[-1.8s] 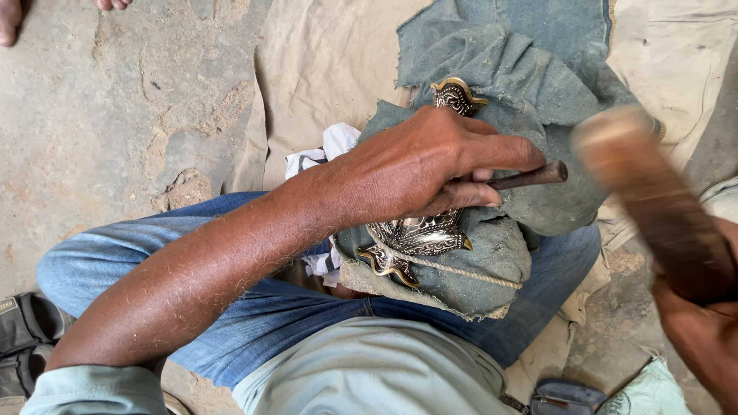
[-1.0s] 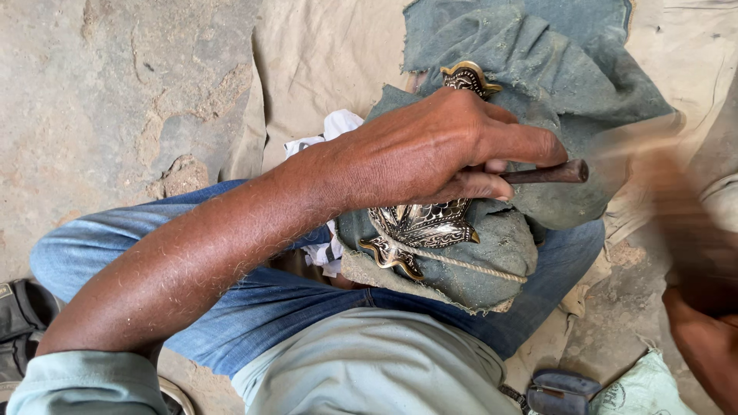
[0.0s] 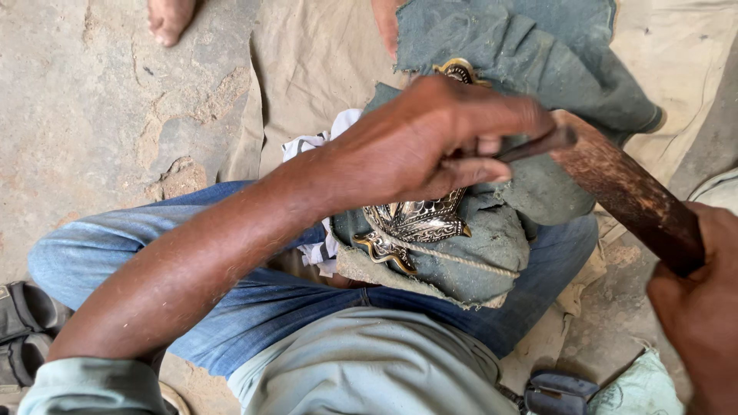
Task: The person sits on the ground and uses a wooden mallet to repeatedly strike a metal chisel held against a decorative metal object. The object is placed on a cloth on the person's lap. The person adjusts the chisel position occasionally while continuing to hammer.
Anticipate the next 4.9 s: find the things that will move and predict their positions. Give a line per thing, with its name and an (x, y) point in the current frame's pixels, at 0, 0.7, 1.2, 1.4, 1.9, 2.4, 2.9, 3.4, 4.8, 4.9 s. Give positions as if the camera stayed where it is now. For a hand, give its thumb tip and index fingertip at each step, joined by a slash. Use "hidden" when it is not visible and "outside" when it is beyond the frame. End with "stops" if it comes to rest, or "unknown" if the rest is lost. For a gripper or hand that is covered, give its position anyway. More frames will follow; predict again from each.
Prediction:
wooden mallet stick: (634, 194) (696, 284) (693, 101) (668, 112) (665, 109) (654, 117) (632, 130) (698, 195) (624, 300) (635, 302)
dark metal chisel: (525, 150) (518, 112) (522, 111) (523, 115) (522, 117) (522, 123) (522, 124) (517, 123) (490, 179) (490, 179)
left hand: (528, 181)/(574, 133) (513, 147)/(505, 109) (515, 147)/(533, 86) (509, 149)/(532, 89) (511, 149)/(535, 91) (509, 152)/(531, 101) (509, 154)/(533, 103) (510, 152)/(526, 102) (476, 205)/(507, 160) (482, 204)/(504, 161)
right hand: (662, 263)/(674, 228) (671, 249)/(708, 231) (688, 219)/(705, 208) (683, 211)/(697, 200) (675, 220)/(690, 208) (669, 218)/(681, 205) (656, 219)/(668, 205) (653, 226)/(665, 212) (598, 294)/(606, 283) (605, 286)/(617, 284)

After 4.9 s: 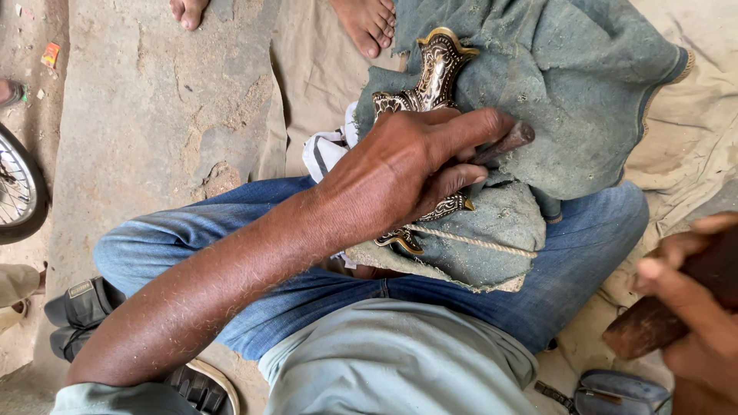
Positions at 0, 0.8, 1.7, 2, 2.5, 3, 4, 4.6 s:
wooden mallet stick: (698, 288) (664, 186) (620, 202) (673, 275) (659, 192) (648, 182) (611, 221) (636, 232)
dark metal chisel: (492, 150) (500, 158) (503, 163) (504, 162) (503, 164) (501, 162) (497, 174) (500, 180)
left hand: (487, 178)/(505, 129) (490, 186)/(517, 133) (485, 187)/(523, 139) (486, 185)/(523, 137) (484, 187)/(524, 146) (491, 186)/(515, 140) (487, 198)/(521, 150) (490, 204)/(531, 159)
right hand: (658, 271)/(673, 268) (627, 282)/(643, 265) (597, 304)/(611, 298) (602, 287)/(621, 271) (613, 283)/(630, 282) (612, 273)/(629, 281) (596, 282)/(620, 275) (598, 280)/(615, 289)

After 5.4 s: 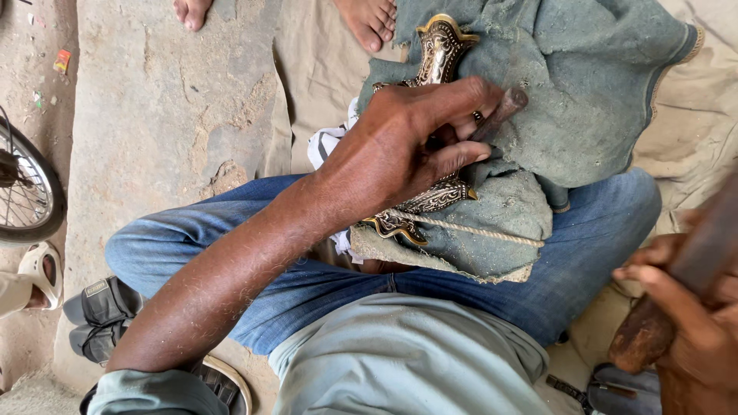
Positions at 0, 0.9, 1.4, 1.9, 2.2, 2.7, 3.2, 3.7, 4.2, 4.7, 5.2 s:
wooden mallet stick: (695, 265) (713, 278) (719, 282) (707, 268) (713, 275) (658, 181) (671, 148) (683, 117) (732, 157) (652, 146) (720, 111)
dark metal chisel: (492, 123) (501, 128) (505, 129) (505, 129) (508, 133) (510, 143) (494, 109) (504, 117) stops
left hand: (486, 158)/(494, 105) (489, 159)/(506, 100) (492, 155)/(506, 105) (497, 156)/(508, 107) (497, 159)/(518, 105) (502, 164)/(531, 118) (491, 144)/(489, 97) (494, 149)/(512, 91) (495, 149)/(517, 89) (494, 144)/(508, 87) (496, 146)/(505, 90)
right hand: (647, 275)/(680, 231) (686, 216)/(683, 218) (692, 230)/(693, 233) (690, 230)/(694, 234) (694, 229)/(702, 233) (688, 248)/(698, 259) unknown

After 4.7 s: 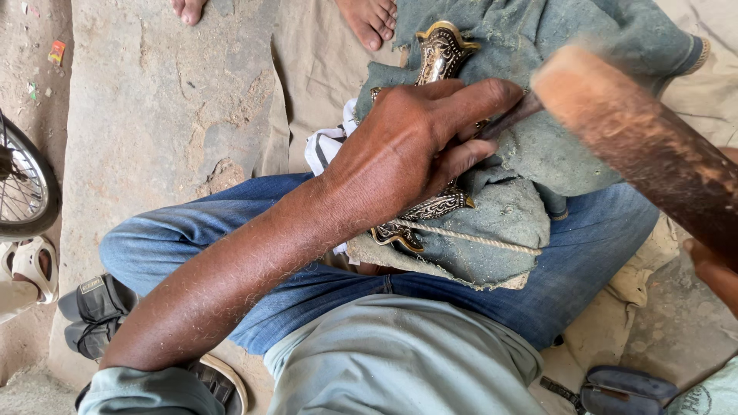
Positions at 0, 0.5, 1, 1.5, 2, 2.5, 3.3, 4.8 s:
wooden mallet stick: (652, 150) (721, 116) (730, 130) (732, 140) (660, 161) (708, 176) (719, 341) (716, 296)
dark metal chisel: (507, 121) (506, 120) (508, 122) (508, 122) (510, 127) (518, 135) (534, 129) (327, 76)
left hand: (494, 150)/(510, 94) (496, 153)/(507, 98) (495, 153)/(510, 100) (495, 155)/(510, 101) (492, 160)/(509, 104) (502, 164)/(534, 106) (522, 164)/(553, 99) (355, 127)/(338, 95)
right hand: (680, 230)/(692, 240) (681, 232)/(693, 238) (675, 220)/(690, 222) (665, 219)/(682, 227) (682, 235)/(701, 238) (706, 263)/(726, 272) (726, 281)/(737, 273) (659, 282)/(691, 271)

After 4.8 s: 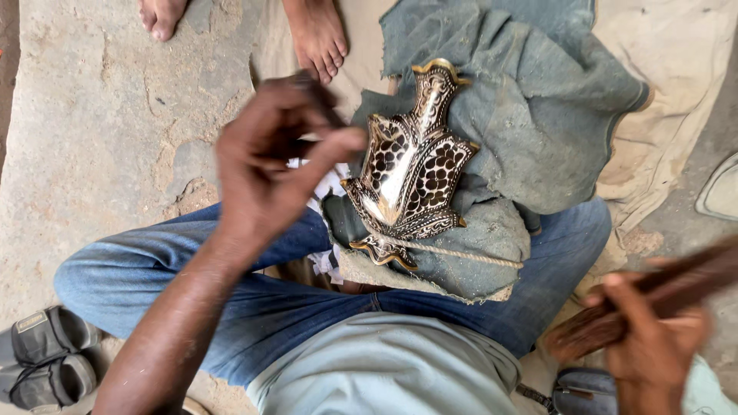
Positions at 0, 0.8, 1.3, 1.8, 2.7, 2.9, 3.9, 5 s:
wooden mallet stick: (657, 297) (572, 291) (636, 263) (645, 296) (587, 293) (591, 299) (613, 282) (684, 88)
dark metal chisel: (321, 104) (412, 109) (432, 155) (444, 157) (494, 216) (494, 217) (480, 160) (442, 159)
left hand: (346, 152)/(330, 121) (420, 157)/(418, 123) (433, 188)/(438, 145) (440, 191)/(445, 148) (462, 236)/(517, 209) (462, 235)/(518, 211) (456, 199)/(489, 159) (444, 193)/(440, 145)
right hand: (612, 287)/(636, 276) (535, 295)/(550, 284) (593, 295)/(613, 267) (602, 275)/(629, 264) (515, 322)/(541, 304) (513, 323)/(541, 306) (541, 303)/(563, 290) (669, 208)/(680, 181)

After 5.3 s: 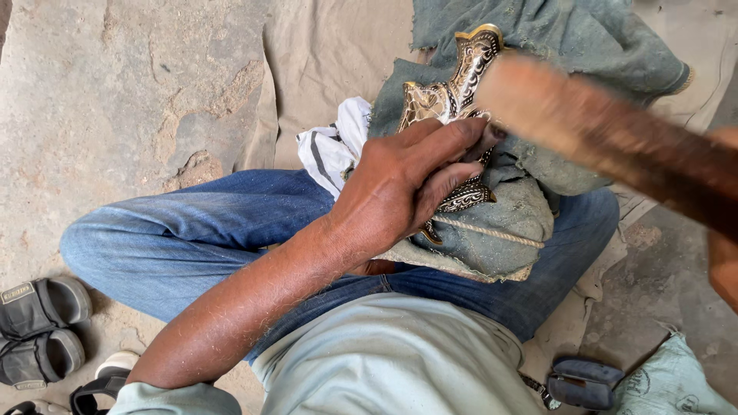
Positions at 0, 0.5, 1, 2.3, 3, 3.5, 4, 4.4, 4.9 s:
wooden mallet stick: (628, 144) (692, 292) (690, 275) (642, 279) (660, 330) (596, 273) (650, 275) (667, 159) (661, 173)
dark metal chisel: (482, 143) (498, 159) (510, 178) (517, 196) (517, 202) (512, 198) (483, 123) (502, 151) (505, 159)
left hand: (478, 172)/(479, 131) (489, 184)/(512, 134) (496, 204)/(538, 165) (491, 212)/(550, 176) (488, 214)/(548, 184) (496, 211)/(551, 189) (478, 160)/(480, 118) (487, 181)/(510, 137) (488, 187)/(519, 137)
right hand: (680, 211)/(693, 186) (666, 274)/(674, 249) (595, 309)/(616, 292) (575, 322)/(605, 313) (574, 326)/(599, 319) (589, 316)/(607, 305) (613, 265)/(629, 240) (635, 249)/(641, 243) (637, 246)/(653, 219)

